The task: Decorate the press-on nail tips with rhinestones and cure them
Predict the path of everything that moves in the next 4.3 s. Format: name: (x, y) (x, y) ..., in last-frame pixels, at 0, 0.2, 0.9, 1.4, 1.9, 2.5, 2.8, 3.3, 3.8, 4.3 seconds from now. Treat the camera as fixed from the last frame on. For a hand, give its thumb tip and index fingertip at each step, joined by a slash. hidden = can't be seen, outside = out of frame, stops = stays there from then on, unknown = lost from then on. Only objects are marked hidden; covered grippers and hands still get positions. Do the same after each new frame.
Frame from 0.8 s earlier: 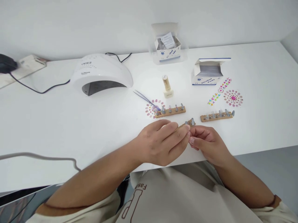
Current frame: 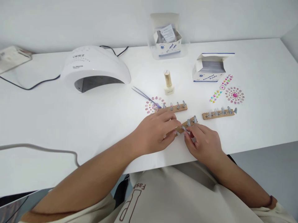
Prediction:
left hand: (172, 129)/(178, 128) (174, 129)/(179, 129) (176, 129)/(178, 126) (177, 129)/(179, 128) (177, 130)/(180, 128) (178, 130)/(181, 127) (157, 129)/(159, 126) (145, 132)/(145, 124) (148, 131)/(151, 128) (166, 127)/(171, 127)
right hand: (188, 132)/(188, 134) (186, 131)/(187, 133) (187, 132)/(188, 136) (187, 131)/(188, 136) (186, 131)/(188, 136) (186, 130)/(187, 134) (188, 130)/(189, 135) (185, 132)/(189, 134) (186, 139)/(185, 133) (183, 150)/(183, 133)

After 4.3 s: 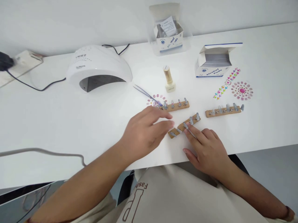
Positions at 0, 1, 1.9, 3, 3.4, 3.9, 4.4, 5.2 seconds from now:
small white alcohol pad: (173, 125) (189, 127) (187, 126) (186, 125) stops
left hand: (166, 126)/(172, 126) (182, 123)/(188, 129) (183, 123)/(185, 128) (180, 121)/(185, 126) (177, 119)/(182, 122) (179, 123)/(184, 127) (178, 121)/(183, 126) (176, 122)/(183, 127)

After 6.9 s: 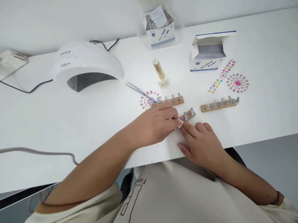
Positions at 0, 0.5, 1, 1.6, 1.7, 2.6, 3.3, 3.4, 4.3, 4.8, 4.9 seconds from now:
small white alcohol pad: (181, 123) (172, 126) (176, 128) (172, 126) (171, 126) (171, 129) (170, 134) (169, 132) (165, 127) stops
left hand: (176, 121)/(179, 127) (165, 126)/(172, 130) (170, 129)/(177, 131) (165, 126)/(172, 128) (165, 126)/(171, 128) (162, 126)/(170, 129) (161, 134)/(169, 136) (162, 133)/(170, 134) (158, 130)/(168, 129) stops
right hand: (181, 143)/(179, 124) (183, 147)/(182, 129) (177, 151)/(173, 130) (174, 149)/(171, 128) (174, 150)/(171, 128) (175, 150)/(172, 129) (176, 158)/(172, 137) (173, 156)/(169, 135) (167, 150)/(165, 128) stops

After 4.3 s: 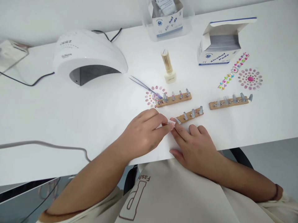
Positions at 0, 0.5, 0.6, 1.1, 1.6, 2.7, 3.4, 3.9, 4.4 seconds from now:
wooden nail tip holder: (186, 118) (186, 117) (186, 117) (185, 117) (187, 118) (187, 120) (187, 120) (187, 120) (173, 120)
small white alcohol pad: (172, 125) (171, 124) (171, 124) (159, 115) (152, 105) (145, 105) (152, 121) (151, 151) (146, 156)
left hand: (164, 127)/(175, 126) (163, 125)/(174, 125) (164, 125)/(173, 126) (157, 116)/(164, 116) (154, 107)/(152, 105) (144, 105)/(143, 103) (149, 121)/(155, 121) (146, 148)/(157, 150) (155, 150)/(162, 148)
right hand: (173, 148)/(171, 125) (173, 149)/(171, 126) (173, 149)/(171, 126) (173, 149)/(170, 126) (178, 151)/(174, 128) (237, 117)/(244, 119) (242, 108)/(241, 102) (211, 139)/(209, 123) (195, 143)/(193, 129)

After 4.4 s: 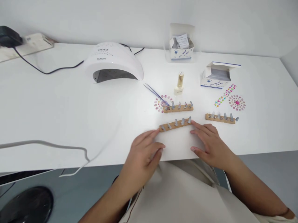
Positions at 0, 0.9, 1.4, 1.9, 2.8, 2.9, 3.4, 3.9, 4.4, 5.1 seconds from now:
wooden nail tip holder: (176, 125) (130, 114) stops
wooden nail tip holder: (221, 118) (221, 118) (221, 117) (191, 133) (177, 128) (177, 128) (177, 126) stops
small white alcohol pad: (151, 152) (141, 158) (178, 158) (170, 153) (164, 137) (165, 136) (164, 133) (163, 131) (163, 131) (163, 129)
left hand: (157, 149)/(163, 149) (132, 158)/(145, 154) (164, 154)/(179, 157) (159, 148)/(172, 150) (156, 137)/(163, 137) (157, 136)/(164, 137) (156, 132)/(164, 134) (157, 132)/(161, 133) (157, 132)/(161, 134) (156, 129)/(161, 132)
right hand: (192, 147)/(191, 136) (236, 155)/(246, 164) (229, 123)/(229, 118) (202, 130)/(200, 127) (170, 166)/(167, 147) (168, 165)/(165, 144) (155, 160)/(160, 134) (156, 161)/(161, 133) stops

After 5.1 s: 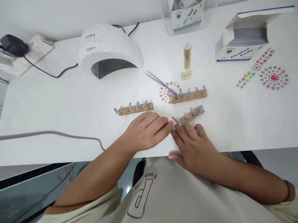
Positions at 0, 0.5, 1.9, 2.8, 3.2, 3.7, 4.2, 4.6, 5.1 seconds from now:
small white alcohol pad: (172, 122) (166, 118) (178, 112) (176, 111) (189, 115) (187, 113) (185, 110) (188, 115) (187, 118)
left hand: (165, 122)/(170, 126) (158, 119)/(167, 119) (172, 113)/(176, 114) (171, 112)/(176, 114) (183, 114)/(188, 116) (182, 112)/(184, 114) (181, 110)/(184, 113) (184, 118)/(187, 118) (182, 120)/(186, 122)
right hand: (170, 154)/(170, 126) (180, 157)/(178, 131) (175, 142)/(175, 119) (178, 147)/(177, 122) (184, 147)/(185, 122) (181, 139)/(182, 116) stops

